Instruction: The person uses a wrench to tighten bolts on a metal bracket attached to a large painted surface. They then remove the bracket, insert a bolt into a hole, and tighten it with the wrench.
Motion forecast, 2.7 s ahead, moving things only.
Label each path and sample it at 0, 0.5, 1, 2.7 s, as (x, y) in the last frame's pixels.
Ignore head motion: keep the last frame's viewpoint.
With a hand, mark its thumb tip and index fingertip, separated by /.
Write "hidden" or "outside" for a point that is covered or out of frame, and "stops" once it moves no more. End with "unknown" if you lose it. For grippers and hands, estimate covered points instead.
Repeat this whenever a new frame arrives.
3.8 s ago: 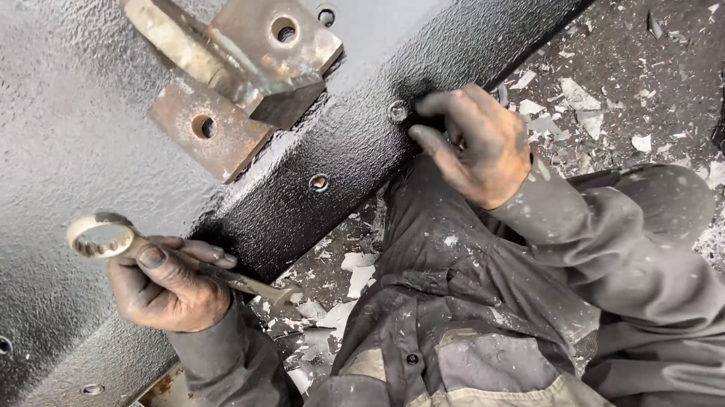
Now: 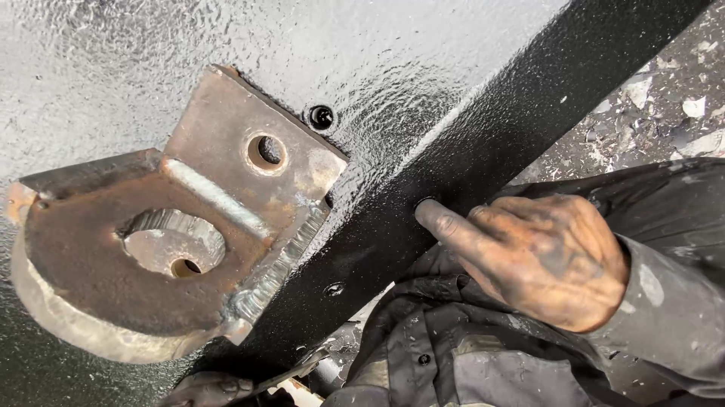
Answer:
silver combination wrench: hidden hidden outside (150, 388)
right hand: (463, 242)/(431, 208) (466, 248)/(461, 221) (454, 247)/(455, 206) (377, 268)/(378, 300)

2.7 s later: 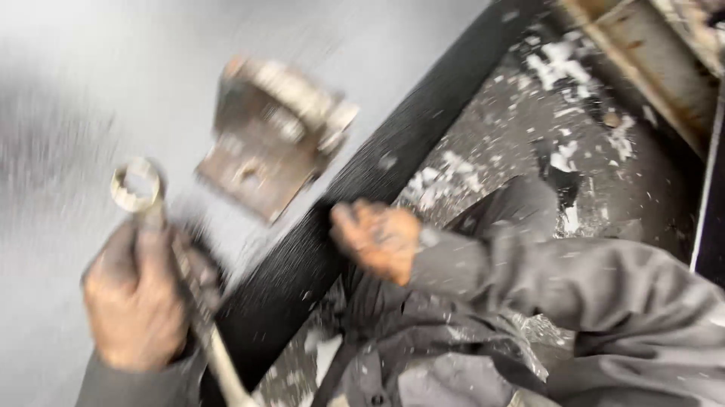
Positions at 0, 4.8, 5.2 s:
silver combination wrench: (190, 294) (66, 340) (95, 320)
short steel bolt: hidden (375, 255) (352, 247)
left hand: (152, 216)/(181, 240) (2, 254)/(32, 218) (52, 253)/(78, 227)
right hand: (358, 206)/(365, 215) (371, 259)/(377, 242) (354, 243)/(358, 237)

